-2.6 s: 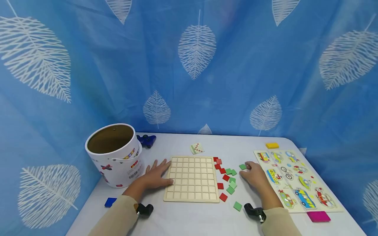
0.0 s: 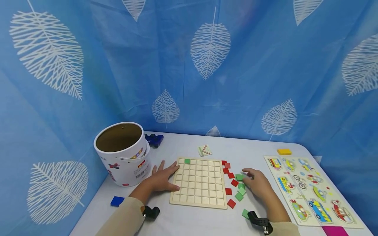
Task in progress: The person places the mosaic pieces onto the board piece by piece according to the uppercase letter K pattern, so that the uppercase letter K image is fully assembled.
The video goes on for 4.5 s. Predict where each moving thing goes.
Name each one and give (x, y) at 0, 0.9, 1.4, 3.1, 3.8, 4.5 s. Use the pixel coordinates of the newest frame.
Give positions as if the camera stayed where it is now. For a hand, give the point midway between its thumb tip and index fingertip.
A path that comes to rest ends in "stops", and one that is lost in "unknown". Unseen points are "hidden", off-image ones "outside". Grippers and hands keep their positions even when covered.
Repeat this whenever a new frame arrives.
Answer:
green square tile: (239, 177) (206, 171) (187, 165) stops
green square tile: (243, 177) (243, 177) (243, 177) hidden hidden (186, 171)
right hand: (242, 175) (208, 172) (186, 169) unknown

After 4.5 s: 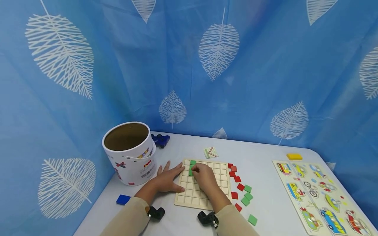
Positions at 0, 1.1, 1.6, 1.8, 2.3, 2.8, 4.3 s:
green square tile: (247, 188) (248, 189) (221, 180) (195, 180) (191, 179) stops
green square tile: (249, 196) (249, 196) (249, 196) (249, 196) (249, 196) (249, 196) (190, 184)
right hand: (192, 171) (248, 189) (222, 181) (199, 179) (191, 179) (207, 181) (190, 184)

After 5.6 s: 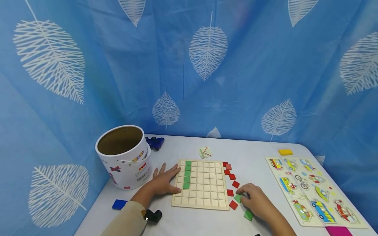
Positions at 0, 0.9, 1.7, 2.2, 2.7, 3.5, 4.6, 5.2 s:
green square tile: (238, 198) (184, 191) (186, 195) stops
green square tile: (249, 215) (249, 215) (249, 215) (249, 217) (250, 209) (186, 202) stops
right hand: (239, 197) (186, 191) (191, 193) (246, 215) (247, 212) (186, 205) (230, 176) (234, 179)

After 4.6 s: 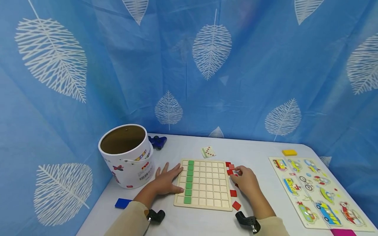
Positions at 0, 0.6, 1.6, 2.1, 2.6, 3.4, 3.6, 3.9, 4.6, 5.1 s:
red square tile: (236, 176) (237, 177) (196, 180) stops
red square tile: (232, 167) (232, 167) (232, 167) (232, 166) (225, 165) (203, 174) stops
red square tile: (230, 172) (230, 172) (230, 172) (230, 172) (230, 172) (230, 172) (230, 172) (230, 172) (228, 168) (209, 169)
right hand: (233, 174) (237, 178) (202, 178) (232, 167) (221, 166) (205, 174) (219, 167) (236, 172) (228, 170) (211, 170)

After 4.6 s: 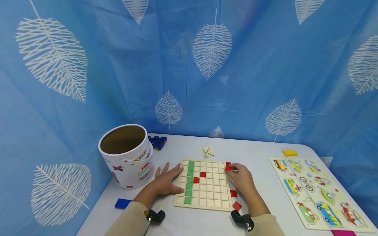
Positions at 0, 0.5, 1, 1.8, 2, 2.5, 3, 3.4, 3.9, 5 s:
red square tile: (228, 168) (209, 170) stops
red square tile: (229, 164) (229, 164) (228, 163) (230, 162) (216, 162) stops
red square tile: (240, 186) (240, 186) (240, 186) (240, 186) (240, 186) (239, 186) (239, 186) (239, 185) (213, 184) (203, 187)
right hand: (229, 170) (211, 170) (224, 163) (228, 163) (218, 163) (216, 164) (240, 186) (242, 187) (215, 187) (228, 194)

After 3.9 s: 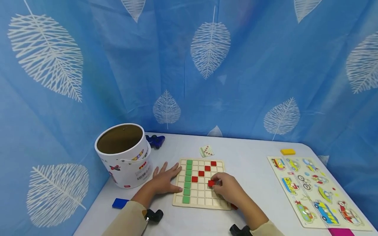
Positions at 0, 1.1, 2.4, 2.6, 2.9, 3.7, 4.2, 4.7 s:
red square tile: (211, 184) (202, 186) stops
red square tile: hidden (232, 192) (208, 193) stops
red square tile: (234, 206) (234, 206) hidden hidden hidden (248, 200) (221, 200) hidden
right hand: (213, 186) (226, 193) (210, 194) (209, 196) (211, 196) (247, 203) (221, 203) unknown

